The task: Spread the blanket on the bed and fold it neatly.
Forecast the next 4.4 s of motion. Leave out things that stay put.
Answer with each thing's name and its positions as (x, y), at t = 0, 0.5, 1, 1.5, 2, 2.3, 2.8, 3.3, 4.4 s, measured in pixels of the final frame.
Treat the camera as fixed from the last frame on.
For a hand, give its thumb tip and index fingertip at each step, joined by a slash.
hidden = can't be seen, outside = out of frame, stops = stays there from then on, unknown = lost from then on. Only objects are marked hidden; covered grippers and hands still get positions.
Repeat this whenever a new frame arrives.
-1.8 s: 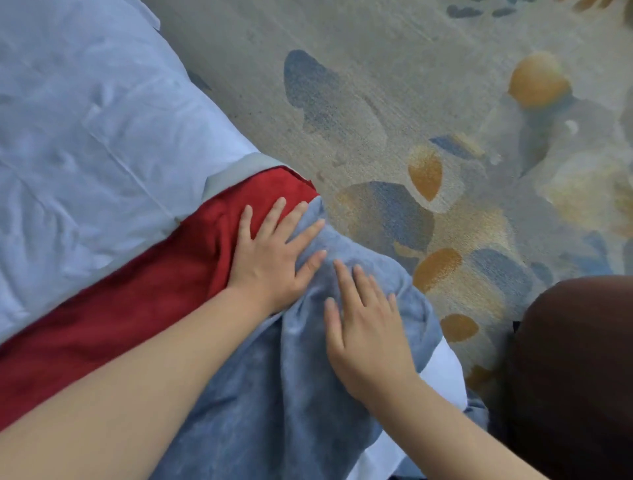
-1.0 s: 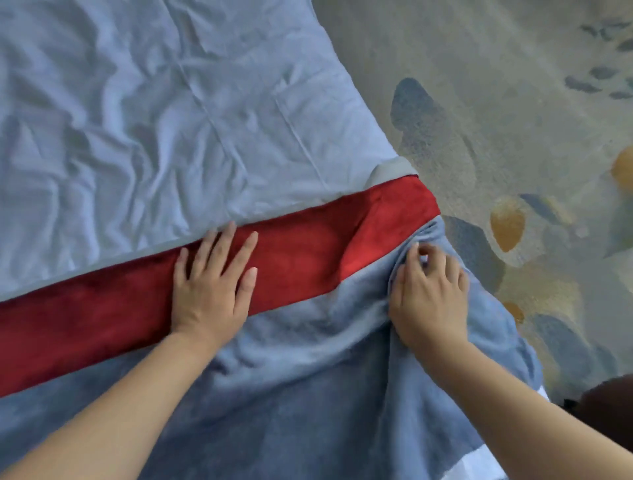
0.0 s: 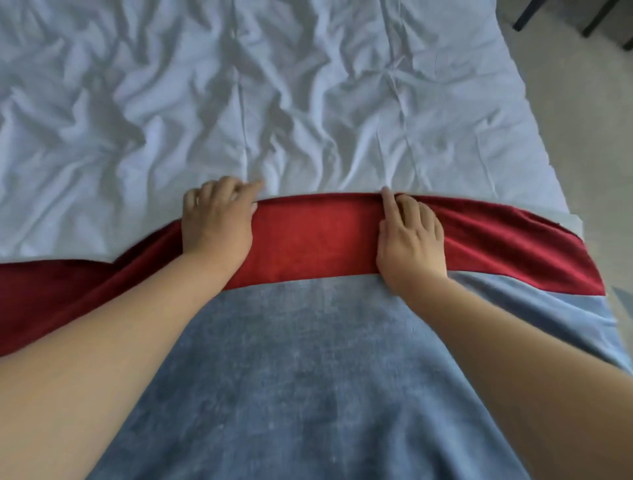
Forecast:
blue-gray blanket with red stripe: (272, 346) (346, 347) (423, 332) (431, 330) (424, 322) (416, 322) (281, 340) (140, 368) (96, 328)
left hand: (248, 204)/(254, 184) (369, 225)/(380, 199) (465, 203)/(469, 197) (487, 204)/(495, 203) (488, 167)/(484, 173) (446, 195)/(458, 182) (228, 219)/(234, 206) (46, 277)/(51, 263) outside
right hand: (386, 226)/(393, 193) (514, 235)/(519, 212) (553, 205)/(545, 208) (570, 223)/(565, 221) (588, 187)/(570, 186) (555, 199)/(540, 181) (306, 215)/(299, 193) (115, 242)/(139, 244) (120, 244)/(129, 205)

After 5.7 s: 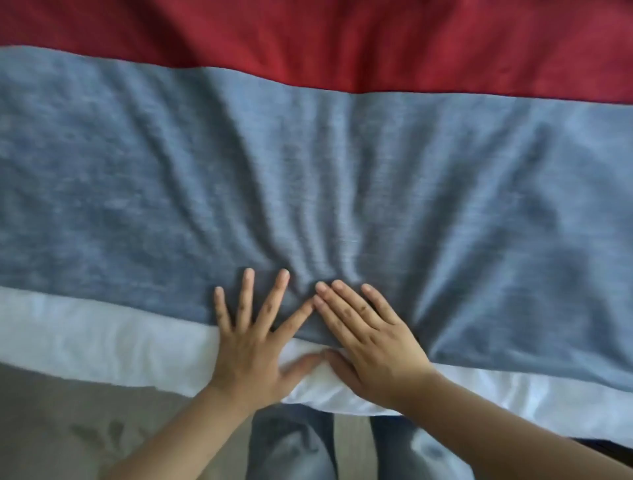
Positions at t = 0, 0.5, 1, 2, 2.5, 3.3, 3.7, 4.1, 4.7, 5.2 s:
blue-gray blanket with red stripe: (326, 178) (430, 190) (610, 209) (561, 173) (464, 168) (280, 119) (242, 99) (248, 84) (319, 127) (388, 156)
left hand: (318, 354)/(312, 295) (471, 349)/(485, 280) (626, 361)/outside (602, 268)/(622, 212) (427, 155)/(416, 102) (162, 85)/(157, 44) (142, 113)/(122, 73) (207, 53)/(201, 3) (207, 38)/outside (333, 159)/(325, 106)
right hand: (329, 347)/(322, 294) (521, 338)/(525, 283) outside outside (621, 220)/outside (181, 119)/(179, 69) (192, 106)/(201, 48) (194, 91)/(183, 39) (307, 64)/(322, 10) (440, 129)/(467, 79)

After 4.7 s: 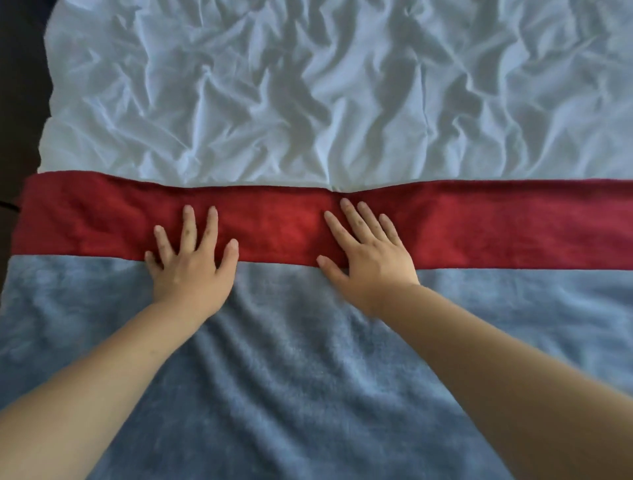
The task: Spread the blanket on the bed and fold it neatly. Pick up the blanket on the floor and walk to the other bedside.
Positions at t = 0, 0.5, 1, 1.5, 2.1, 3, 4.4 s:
blue-gray blanket with red stripe: (346, 327) (413, 345) hidden hidden hidden hidden hidden
left hand: (235, 240)/(212, 208) (351, 327)/(338, 278) unknown
right hand: (322, 254)/(330, 211) (448, 302)/(458, 257) unknown

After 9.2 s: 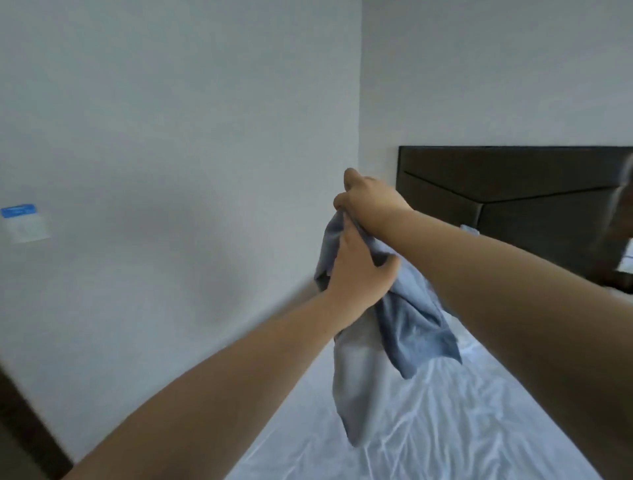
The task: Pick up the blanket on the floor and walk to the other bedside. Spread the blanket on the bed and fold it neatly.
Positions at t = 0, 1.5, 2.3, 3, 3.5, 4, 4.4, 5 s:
blue-gray blanket with red stripe: (386, 317) (473, 470) (441, 447) (380, 414) (397, 458) outside outside outside
left hand: (391, 256)/(359, 213) outside (358, 427)/(372, 430) (320, 396)/(334, 382) (361, 478)/(376, 458) outside outside outside
right hand: (347, 213)/(351, 203) outside (416, 447)/(412, 446) (353, 435)/(350, 408) outside outside outside outside

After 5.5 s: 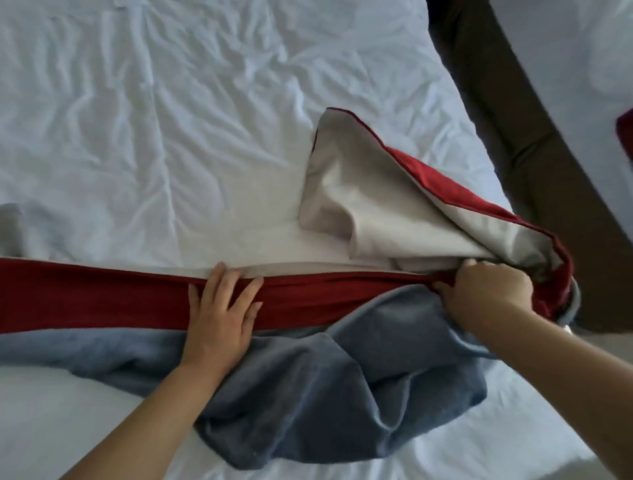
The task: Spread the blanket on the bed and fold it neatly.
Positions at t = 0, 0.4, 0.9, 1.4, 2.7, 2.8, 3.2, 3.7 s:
blue-gray blanket with red stripe: (316, 336) (305, 344) (356, 316) (408, 318) (359, 272) (367, 269) (427, 265) (448, 250)
left hand: (257, 303)/(257, 282) (256, 303)/(256, 276) (462, 301)/(458, 258) (496, 316)/(487, 271) (453, 409)/(447, 342) (461, 401)/(458, 340) (532, 311)/(519, 290) (487, 294)/(478, 303)
right hand: (433, 275)/(473, 272) (372, 298)/(407, 273) (450, 294)/(485, 249) (532, 330)/(565, 332) (475, 368)/(480, 315) (483, 389)/(487, 327) (507, 309)/(538, 283) (585, 268)/(584, 246)

